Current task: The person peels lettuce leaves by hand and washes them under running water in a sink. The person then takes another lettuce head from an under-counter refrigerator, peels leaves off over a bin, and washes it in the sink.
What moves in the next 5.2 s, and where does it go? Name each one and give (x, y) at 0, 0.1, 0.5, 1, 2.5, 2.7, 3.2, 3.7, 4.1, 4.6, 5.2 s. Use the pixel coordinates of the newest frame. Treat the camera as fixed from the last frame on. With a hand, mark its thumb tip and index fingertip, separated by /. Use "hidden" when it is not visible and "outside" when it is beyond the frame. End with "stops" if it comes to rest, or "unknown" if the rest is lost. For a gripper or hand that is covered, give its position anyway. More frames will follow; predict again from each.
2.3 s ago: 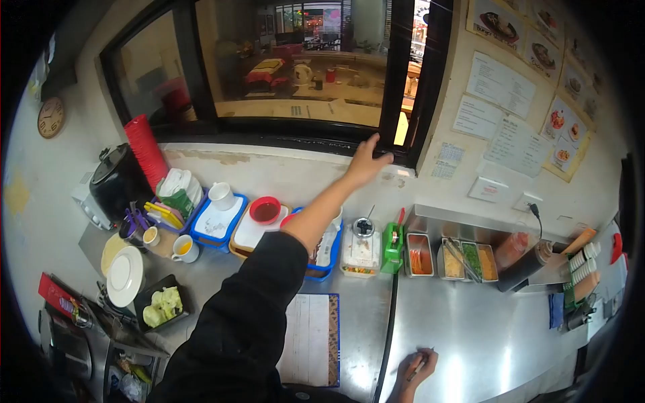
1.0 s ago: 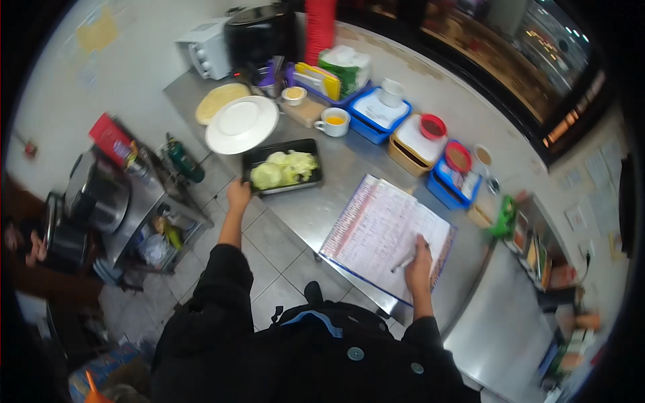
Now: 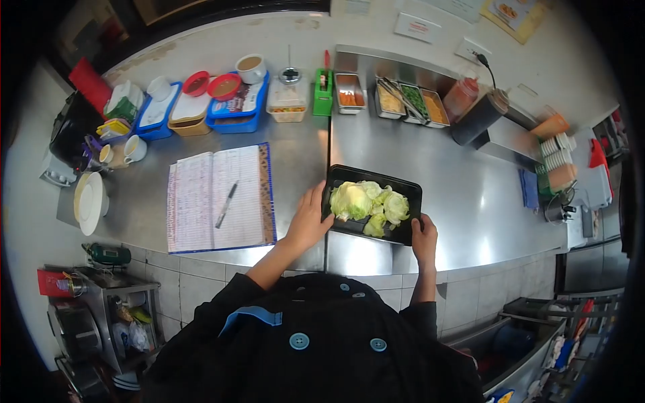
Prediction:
black rectangular tray: (372, 205) (382, 206) stops
lettuce head: (350, 200) (364, 204) (365, 189) (339, 186) (330, 193) (332, 192) (367, 206) (351, 201) (341, 195) (348, 198) (337, 195)
pile of loose lettuce leaves: (387, 209) (397, 209) (402, 205) (403, 205) (408, 214) (403, 217) (433, 214) stops
left hand: (331, 210)/(325, 181) (348, 217)/(353, 175) (357, 197)/(347, 167) (315, 179)/(328, 176) (312, 185)/(323, 182) (315, 183)/(326, 182) (344, 199)/(359, 188) (325, 190)/(352, 186) (329, 193)/(336, 179) (341, 202)/(339, 176) (335, 190)/(330, 175)
right hand: (413, 218)/(416, 211) (423, 216)/(428, 205) (400, 221)/(396, 214) (380, 200)/(370, 196) (415, 213)/(411, 204) (411, 226)/(406, 217) (366, 232)/(374, 181) (378, 225)/(380, 194) (386, 215)/(386, 198) (367, 218)/(371, 195) (369, 218)/(366, 214)

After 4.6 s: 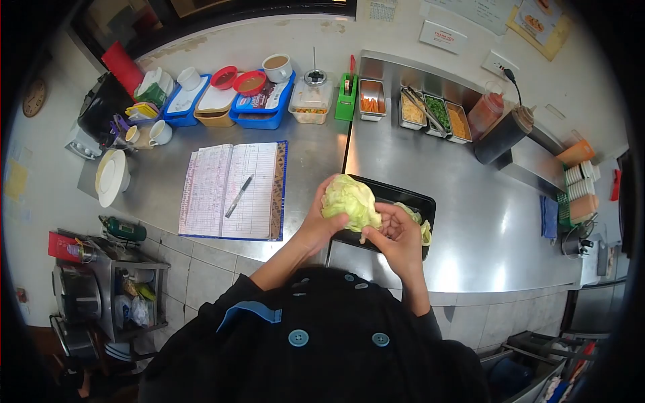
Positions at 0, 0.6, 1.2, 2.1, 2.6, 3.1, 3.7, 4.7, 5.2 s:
lettuce head: (349, 201) (340, 198) (343, 221) (364, 207) (356, 202) stops
bunch of wilted lettuce leaves: hidden (368, 217) (416, 201) (424, 223) (444, 223) (453, 212) (459, 214) (445, 224) (467, 238)
pile of loose lettuce leaves: (415, 222) (415, 222) (415, 222) (415, 222) (415, 222) (415, 222) (415, 222) (415, 222) (436, 239)
left hand: (341, 205)/(346, 180) (338, 193)/(337, 178) (352, 224)/(354, 199) (363, 222)/(370, 194) (401, 210)/(408, 201) (422, 206)/(430, 191) (454, 213)/(451, 203) (432, 235)/(432, 221) (428, 218)/(423, 218)
right hand: (366, 225)/(375, 202) (367, 225)/(365, 220) (451, 203)/(446, 192) (420, 232)/(422, 223) (462, 211)/(456, 204) (457, 209)/(458, 201) (445, 215)/(455, 201) (432, 228)/(442, 210) (479, 239)/(474, 226)

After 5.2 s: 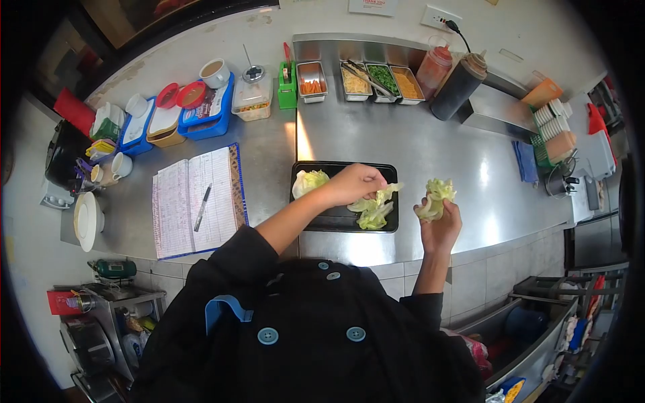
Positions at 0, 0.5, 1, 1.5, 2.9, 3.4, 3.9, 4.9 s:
bunch of wilted lettuce leaves: (435, 198) (433, 199) (435, 202) (434, 204) (435, 201) (433, 202) (419, 202) (416, 195)
left hand: (387, 186)/(382, 188) (370, 212)/(380, 203) (382, 179)/(384, 183) (387, 199)/(388, 184) (368, 200)/(370, 182) (378, 191)/(371, 200) (370, 189)/(359, 187) (370, 174)/(369, 161)
right hand: (448, 196)/(440, 184) (437, 192)/(440, 178) (436, 196)/(436, 184) (440, 192)/(439, 184) (433, 196)/(436, 185) (428, 196)/(432, 188) (410, 194)/(415, 191) (408, 192)/(415, 190)

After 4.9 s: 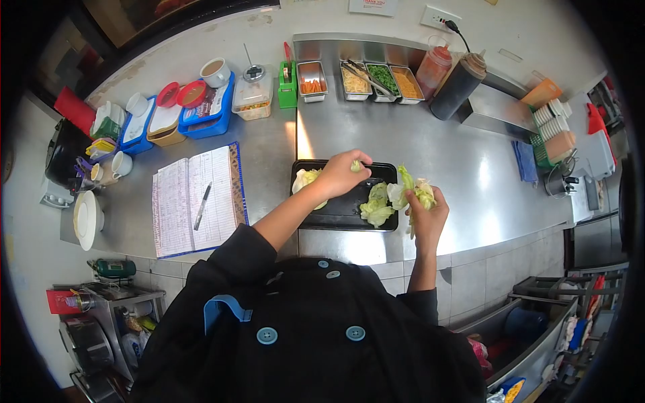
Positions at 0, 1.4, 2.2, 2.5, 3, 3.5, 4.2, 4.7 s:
black rectangular tray: (345, 195) (345, 195) (332, 216) (319, 319) outside outside outside outside
lettuce head: (307, 186) (325, 175) (293, 214) (277, 311) outside outside outside hidden
bunch of wilted lettuce leaves: (416, 194) (424, 203) (336, 339) (222, 361) (219, 385) (219, 385) hidden hidden
pile of loose lettuce leaves: (377, 206) (377, 206) (361, 231) (341, 344) outside (130, 401) outside outside
left hand: (370, 172)/(369, 159) (311, 163)/(326, 172) (291, 200)/(295, 206) (280, 302)/(291, 295) outside outside outside unknown
right hand: (408, 190)/(415, 188) (424, 192)/(416, 186) (352, 357)/(340, 352) (226, 380)/(225, 375) outside outside/(135, 400) outside outside

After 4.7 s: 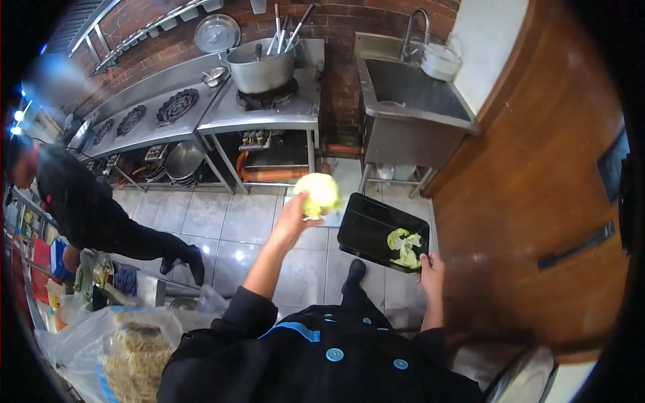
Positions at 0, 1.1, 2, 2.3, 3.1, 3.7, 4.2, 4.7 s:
black rectangular tray: (384, 233) (303, 101) stops
lettuce head: (316, 194) (269, 95) (374, 58) (398, 59) (410, 67) (399, 60) stops
pile of loose lettuce leaves: (405, 247) (317, 103) stops
faucet lever handle: hidden (392, 39) (419, 32) (422, 45) stops
left hand: (309, 189)/(322, 194) (262, 91)/(266, 97) (369, 51)/(370, 58) (393, 55)/(398, 61) (408, 61)/(399, 61) (400, 65)/(389, 57) (406, 64)/(400, 57) (405, 58)/(401, 58)
right hand: (422, 253)/(421, 252) (323, 102)/(326, 103) (425, 31)/(420, 31) (423, 48)/(418, 50) (414, 63)/(410, 65) (406, 60)/(405, 57) (409, 61)/(408, 57) (412, 61)/(411, 60)

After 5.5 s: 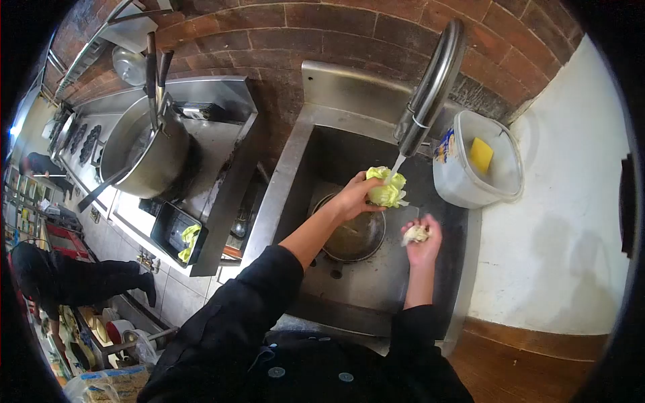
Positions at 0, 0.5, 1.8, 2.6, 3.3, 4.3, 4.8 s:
lettuce head: (385, 187) (379, 191) (365, 199) (367, 201) (369, 197) (371, 186) (371, 184)
pale lettuce core: (415, 234) (404, 219) (395, 217) (402, 205) (404, 195) (401, 199) (403, 211)
left hand: (380, 175)/(383, 170) (375, 178)/(387, 180) (369, 214)/(370, 172) (370, 200)/(378, 175) (369, 194)/(373, 192) (370, 190)/(372, 166) (371, 186)/(375, 162)
right hand: (430, 214)/(425, 217) (385, 207)/(398, 193) (380, 211)/(386, 197) (390, 190)/(391, 185) (391, 181)/(391, 177) (387, 193)/(388, 182) (390, 188)/(389, 186)

